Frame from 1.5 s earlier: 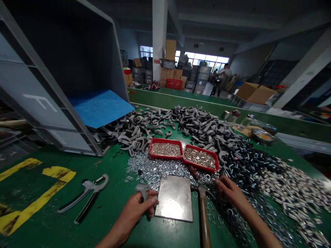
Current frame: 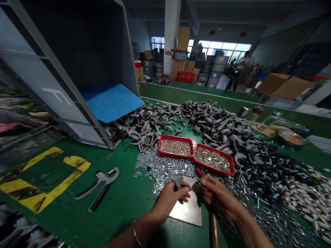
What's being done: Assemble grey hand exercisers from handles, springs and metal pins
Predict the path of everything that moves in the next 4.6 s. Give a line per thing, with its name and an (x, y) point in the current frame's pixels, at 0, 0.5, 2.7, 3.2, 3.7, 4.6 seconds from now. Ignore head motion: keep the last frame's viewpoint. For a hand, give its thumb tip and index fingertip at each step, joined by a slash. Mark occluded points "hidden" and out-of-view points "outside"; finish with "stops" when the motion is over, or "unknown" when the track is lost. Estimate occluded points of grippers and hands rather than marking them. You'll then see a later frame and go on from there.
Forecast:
grey handle with spring slot: (177, 183) (171, 181) hidden (162, 234) (188, 219) (149, 213)
metal spring: (198, 185) (195, 190) hidden (195, 221) (211, 220) (150, 196)
metal ring washer: (201, 198) (193, 198) hidden hidden hidden outside
left hand: (189, 187)/(188, 187) (184, 184)/(182, 183) unknown

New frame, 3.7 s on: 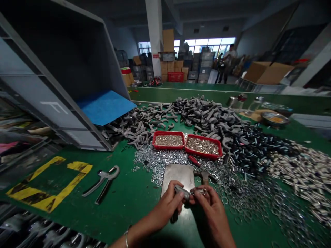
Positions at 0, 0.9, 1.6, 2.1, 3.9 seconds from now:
grey handle with spring slot: (180, 194) (145, 190) (169, 186) (174, 187) (173, 188)
metal spring: (200, 192) (145, 178) (167, 176) (170, 176) (167, 171)
screw with black knob: hidden (165, 201) (174, 186) (180, 189) (187, 182)
left hand: (183, 191)/(183, 189) (147, 183)/(148, 185) (171, 177)/(174, 176) (175, 177)/(177, 178) (171, 172)/(177, 178)
right hand: (196, 191)/(197, 189) (169, 201)/(167, 201) (178, 182)/(174, 185) (179, 194)/(177, 187) (192, 186)/(189, 181)

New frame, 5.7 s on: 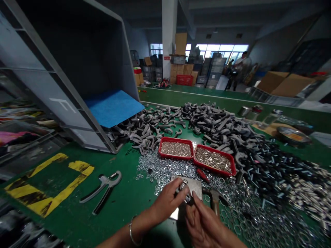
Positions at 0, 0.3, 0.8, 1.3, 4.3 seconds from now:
grey handle with spring slot: (184, 194) (180, 198) (181, 205) (185, 211) (186, 195)
wooden-handled hammer: (216, 203) (216, 203) (216, 203) (216, 203) (227, 216)
metal spring: (183, 186) (179, 193) (180, 192) (183, 206) (192, 189)
screw with black knob: (190, 200) (187, 206) (189, 209) (191, 218) (188, 204)
left hand: (187, 188)/(186, 191) (183, 194)/(184, 197) (183, 196)/(186, 195) (188, 205)/(190, 208) (187, 184)/(185, 187)
right hand: (192, 193)/(186, 219) (190, 198)/(184, 229) (183, 219)/(184, 219) (197, 214)/(187, 226) (231, 232)/(222, 216)

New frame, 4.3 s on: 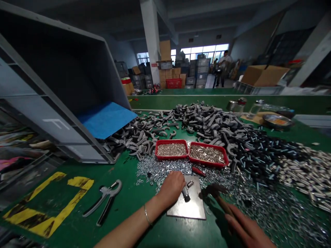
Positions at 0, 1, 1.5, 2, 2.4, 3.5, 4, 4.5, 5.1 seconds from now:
grey handle with spring slot: (185, 191) hidden hidden hidden (188, 215) (194, 229) (185, 203) stops
grey hooked handle: hidden (157, 133) (165, 127) (163, 139) (173, 207) (187, 209) (176, 195) stops
wooden-handled hammer: (222, 203) (213, 186) stops
metal spring: (190, 184) hidden hidden hidden (189, 190) (196, 210) (188, 191) stops
screw with black knob: (187, 198) hidden hidden hidden hidden hidden (195, 207) stops
left hand: (184, 181)/(183, 184) (179, 194)/(178, 177) (165, 131)/(165, 129) (166, 135)/(166, 136) (175, 194)/(181, 199) (197, 234)/(187, 210) (192, 169)/(189, 167) (197, 152)/(197, 153) (194, 154)/(197, 155)

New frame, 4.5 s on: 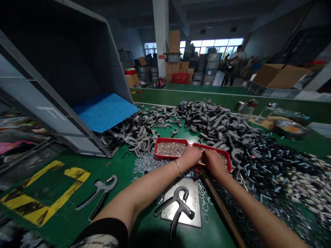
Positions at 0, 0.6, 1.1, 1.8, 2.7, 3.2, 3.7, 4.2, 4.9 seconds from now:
grey handle with spring slot: (181, 209) (180, 210) (180, 210) (181, 210) (180, 211) (182, 210) (182, 206) (171, 198) (173, 198)
grey hooked handle: (172, 199) (171, 200) (170, 200) (173, 199) (178, 196) (180, 199) (179, 193) (183, 203) (185, 208)
wooden-handled hammer: (214, 194) (214, 194) (214, 194) (214, 194) (209, 186) (202, 198) (214, 210) (217, 212) (221, 214)
red-handled screwdriver: (198, 173) (198, 173) (198, 173) (198, 173) (198, 173) (198, 173) (198, 173) (199, 174) (192, 180)
metal spring: (185, 196) (185, 196) (185, 196) (185, 196) (184, 195) (185, 194) (185, 193) (180, 187) (177, 187)
left hand: (199, 154)/(198, 156) (196, 157)/(198, 158) (194, 166)/(200, 165) (160, 194)/(166, 196) (177, 197)/(177, 200) (183, 208)/(182, 196) (182, 208)/(177, 183) (174, 206)/(175, 188) (176, 205)/(173, 193)
right hand: (205, 155)/(202, 155) (190, 189)/(192, 195) (189, 188)/(190, 192) (188, 187)/(190, 192) (211, 194)/(216, 196) (202, 205)/(201, 207) (215, 213)/(212, 223) (199, 177)/(202, 179) (187, 181)/(189, 183)

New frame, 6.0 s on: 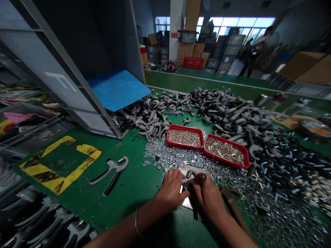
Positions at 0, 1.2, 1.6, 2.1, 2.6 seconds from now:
grey hooked handle: (195, 200) (194, 174) (194, 174) (196, 196) (195, 197)
red-handled screwdriver: (199, 179) hidden (213, 172) stops
left hand: (188, 192)/(185, 181) (174, 134)/(176, 135) (175, 134)/(177, 136) (184, 179)/(184, 181) (191, 184)/(190, 184)
right hand: (194, 180)/(197, 180) (187, 140)/(189, 139) (193, 133)/(195, 136) (195, 186)/(192, 186) (194, 187)/(190, 187)

